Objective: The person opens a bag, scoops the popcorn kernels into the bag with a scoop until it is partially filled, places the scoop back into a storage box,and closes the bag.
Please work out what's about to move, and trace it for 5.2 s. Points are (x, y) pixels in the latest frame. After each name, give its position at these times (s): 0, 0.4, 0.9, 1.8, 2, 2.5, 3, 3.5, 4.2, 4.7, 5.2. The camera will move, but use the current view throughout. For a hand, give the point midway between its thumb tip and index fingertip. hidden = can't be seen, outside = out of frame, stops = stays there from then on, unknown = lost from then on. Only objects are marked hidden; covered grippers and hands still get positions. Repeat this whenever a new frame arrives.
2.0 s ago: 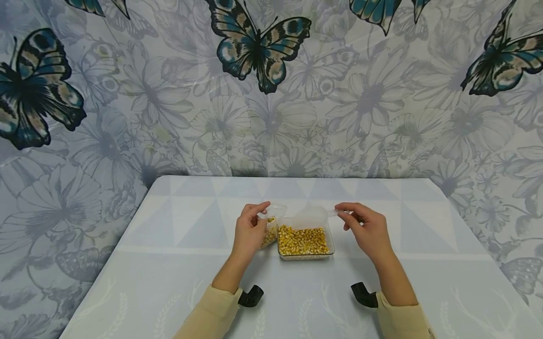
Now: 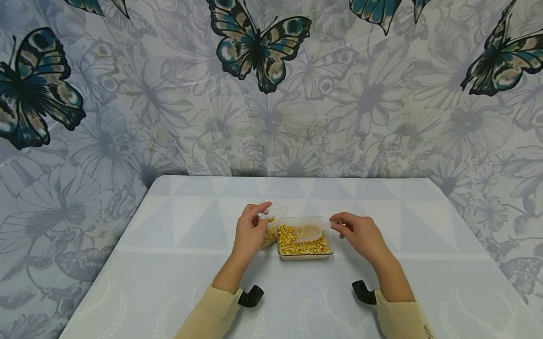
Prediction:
translucent plastic scoop: (312, 232) (309, 232) (309, 233) (310, 234) (310, 234) (310, 233) (310, 231) (310, 226) (313, 216) (312, 211) (309, 211)
right hand: (332, 226) (329, 230) (328, 230) (328, 229) (329, 228) (330, 226) (333, 224) (337, 219) (344, 214) (345, 211) (340, 211)

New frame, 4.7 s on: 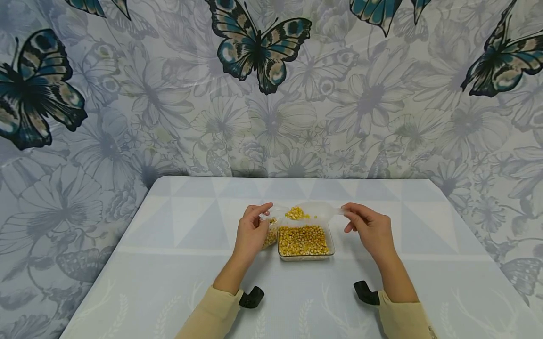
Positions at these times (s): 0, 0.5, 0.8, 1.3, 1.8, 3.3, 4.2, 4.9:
translucent plastic scoop: (312, 212) (309, 211) (307, 211) (305, 212) (301, 215) (305, 213) (313, 222) (312, 232)
right hand: (345, 211) (340, 212) (338, 212) (335, 213) (332, 214) (336, 211) (339, 214) (334, 224)

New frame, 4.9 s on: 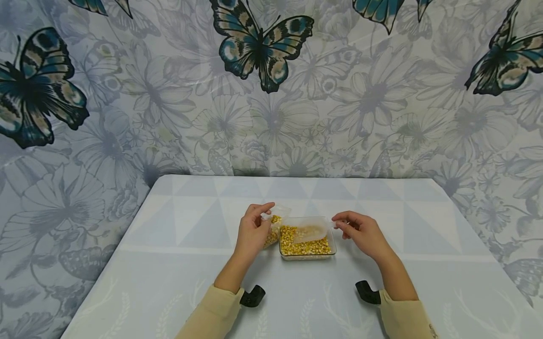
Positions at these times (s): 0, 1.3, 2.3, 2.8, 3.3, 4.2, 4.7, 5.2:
translucent plastic scoop: (314, 232) (313, 233) (339, 223) (341, 223) (341, 223) (358, 213) (362, 210) (362, 210)
clear storage box of popcorn kernels: (307, 239) (307, 239) (333, 227) (334, 226) (334, 226) (352, 217) (356, 215) (357, 214)
right hand: (336, 224) (325, 232) (353, 218) (364, 214) (360, 219) (378, 211) (389, 210) (401, 208)

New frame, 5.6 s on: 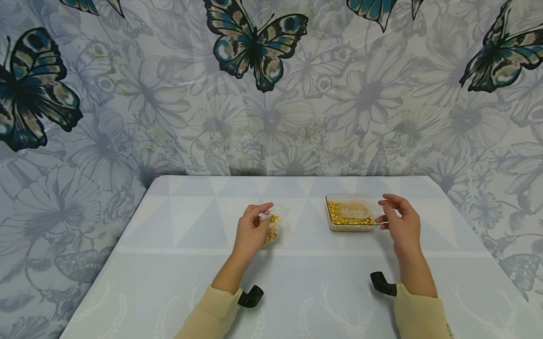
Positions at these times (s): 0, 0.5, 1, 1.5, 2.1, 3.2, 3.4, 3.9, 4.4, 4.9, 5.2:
small clear zip bag of kernels: (273, 227) (273, 228) (284, 230) (290, 236) (291, 236) (300, 239) (301, 242) stops
left hand: (269, 214) (272, 215) (282, 222) (288, 226) (279, 219) (287, 228) (288, 230) (286, 229) (287, 228) (290, 232) (292, 232)
right hand: (386, 200) (350, 205) (318, 222) (310, 230) (313, 230) (325, 225) (325, 226) (325, 226) (322, 228) (315, 232) (313, 232)

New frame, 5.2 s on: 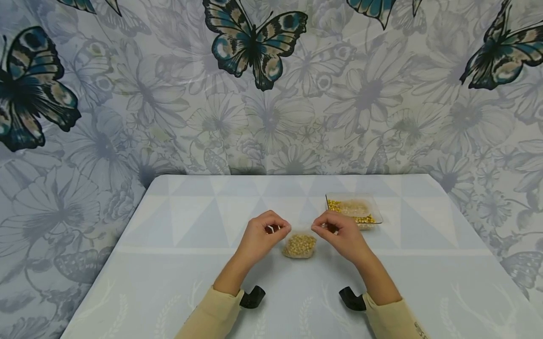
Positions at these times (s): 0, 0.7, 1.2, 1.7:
right hand: (313, 231) (306, 236) (305, 238) unknown

